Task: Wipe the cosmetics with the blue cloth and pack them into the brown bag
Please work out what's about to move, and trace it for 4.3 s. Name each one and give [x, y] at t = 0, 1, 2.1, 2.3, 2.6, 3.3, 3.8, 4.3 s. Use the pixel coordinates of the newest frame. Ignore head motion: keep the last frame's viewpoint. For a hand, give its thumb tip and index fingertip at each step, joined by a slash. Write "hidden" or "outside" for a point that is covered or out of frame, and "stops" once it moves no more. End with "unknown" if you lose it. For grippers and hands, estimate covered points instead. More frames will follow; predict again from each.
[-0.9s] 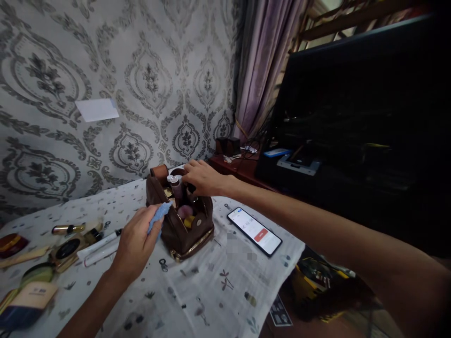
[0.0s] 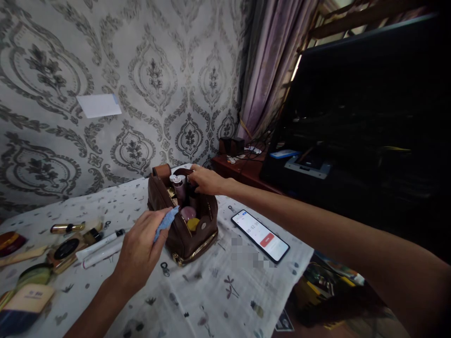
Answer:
blue cloth: [168, 221] [159, 240] [144, 274] [135, 277] [98, 245] [105, 249] [100, 256] [89, 277]
left hand: [167, 224]/[174, 211] [156, 247]/[165, 228] [142, 278]/[153, 269] [129, 282]/[141, 271] [94, 253]/[103, 241] [94, 259]/[104, 246] [93, 267]/[99, 255] [90, 280]/[89, 274]
right hand: [196, 190]/[193, 186] [194, 186]/[192, 186] [173, 180]/[175, 175] [173, 180]/[175, 173] [150, 185]/[147, 181] [112, 274]/[101, 278] [114, 276]/[106, 280] [118, 276]/[108, 272]

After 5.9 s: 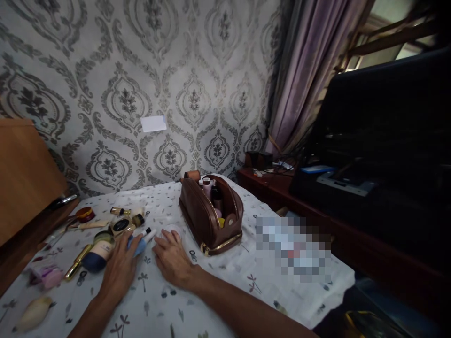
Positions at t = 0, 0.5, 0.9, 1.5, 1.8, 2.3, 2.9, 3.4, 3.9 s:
blue cloth: [139, 247] [141, 247] [143, 244] [105, 237] [113, 237] [128, 229] [99, 240] [79, 247] [71, 251]
navy jar with beige lid: [99, 255] [99, 255] [99, 255] [104, 252] [108, 250] [115, 246] [97, 259] stops
left hand: [131, 251]/[142, 235] [132, 252]/[143, 239] [131, 253]/[145, 232] [101, 246]/[109, 231] [111, 242]/[119, 230] [124, 223]/[132, 215] [90, 229]/[93, 225] [85, 244]/[83, 237] [70, 246]/[77, 238]
right hand: [156, 257]/[153, 255] [157, 257]/[155, 255] [158, 254]/[154, 254] [157, 252]/[152, 255] [156, 253]/[152, 256] [156, 253]/[152, 257] [156, 253]/[152, 257] [130, 284]/[121, 287] [126, 286]/[116, 276]

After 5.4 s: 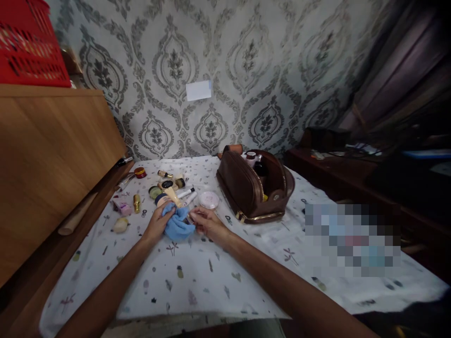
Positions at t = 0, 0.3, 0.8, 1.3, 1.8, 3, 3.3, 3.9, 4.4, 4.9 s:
blue cloth: [178, 224] [177, 229] [184, 229] [168, 221] [187, 226] [175, 222] [173, 221] [174, 223] [175, 222] [187, 219]
beige tube with gold cap: [175, 199] [181, 203] [175, 207] [180, 214] [192, 226] [189, 218] [187, 215] [189, 217] [189, 217] [194, 218]
left hand: [177, 207]/[177, 207] [175, 210]/[176, 204] [183, 220]/[188, 208] [161, 206]/[164, 199] [185, 222]/[186, 222] [176, 221]/[177, 216] [175, 218]/[176, 214] [177, 220]/[178, 216] [178, 220]/[179, 217] [190, 223]/[189, 213]
right hand: [190, 214]/[190, 215] [191, 217]/[190, 214] [188, 222]/[188, 220] [191, 222]/[190, 220] [189, 233]/[190, 229] [197, 207]/[195, 214] [194, 213]/[197, 213] [201, 203]/[196, 211] [195, 210]/[202, 220] [190, 221]/[189, 216]

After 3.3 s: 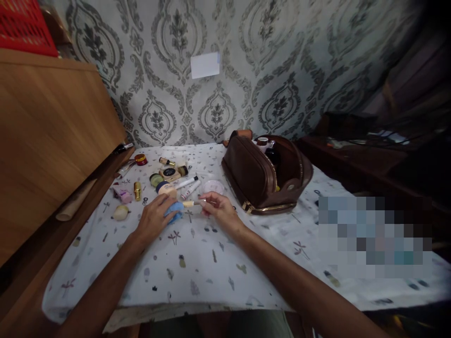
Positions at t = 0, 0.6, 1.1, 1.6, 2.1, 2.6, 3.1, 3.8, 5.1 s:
blue cloth: [175, 210] [176, 212] [177, 212] [190, 209] [182, 220] [174, 217] [176, 225] [208, 209] [244, 227]
beige tube with gold cap: [190, 204] [192, 206] [192, 206] [197, 208] [200, 199] [194, 208] [202, 225] [226, 195] [280, 155]
left hand: [177, 207]/[178, 203] [179, 209]/[180, 205] [180, 209]/[181, 206] [193, 212]/[192, 202] [193, 212]/[187, 218] [174, 195]/[177, 186] [183, 199]/[182, 210] [212, 187]/[208, 181] [258, 211]/[246, 227]
right hand: [198, 202]/[201, 202] [206, 192]/[199, 200] [199, 199]/[206, 210] [194, 210]/[192, 205] [198, 203]/[193, 199] [191, 213]/[199, 218] [191, 210]/[188, 227] [229, 195]/[228, 197] [289, 141]/[287, 138]

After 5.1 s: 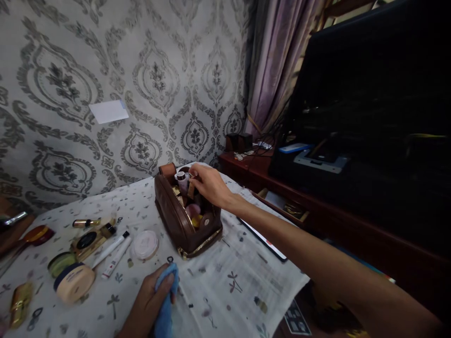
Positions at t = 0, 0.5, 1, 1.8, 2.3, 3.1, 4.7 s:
blue cloth: [166, 299] [166, 300] [165, 310] [106, 298] [115, 290] hidden hidden
round clear pink powder case: [145, 244] [145, 244] [145, 244] [142, 244] [136, 265] [116, 280] [121, 291]
left hand: [176, 270]/[174, 290] [176, 270]/[175, 289] [175, 272]/[174, 292] [113, 278]/[118, 269] [110, 271]/[119, 248] unknown
right hand: [190, 179]/[188, 177] [190, 185]/[187, 187] [189, 182]/[185, 184] [144, 259]/[140, 236] [119, 281]/[132, 248] [123, 278]/[118, 267] [132, 272]/[133, 258]

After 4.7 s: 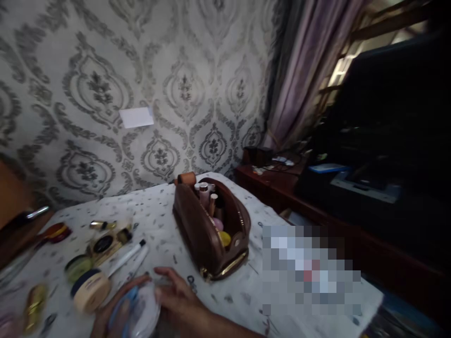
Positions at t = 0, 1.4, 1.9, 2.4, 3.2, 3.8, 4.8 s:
blue cloth: hidden outside outside [131, 335] outside [91, 267] [122, 291]
round clear pink powder case: [142, 311] [136, 323] [141, 308] [145, 295] [151, 280] hidden hidden
right hand: [158, 291]/[154, 272] [142, 329]/[149, 294] unknown

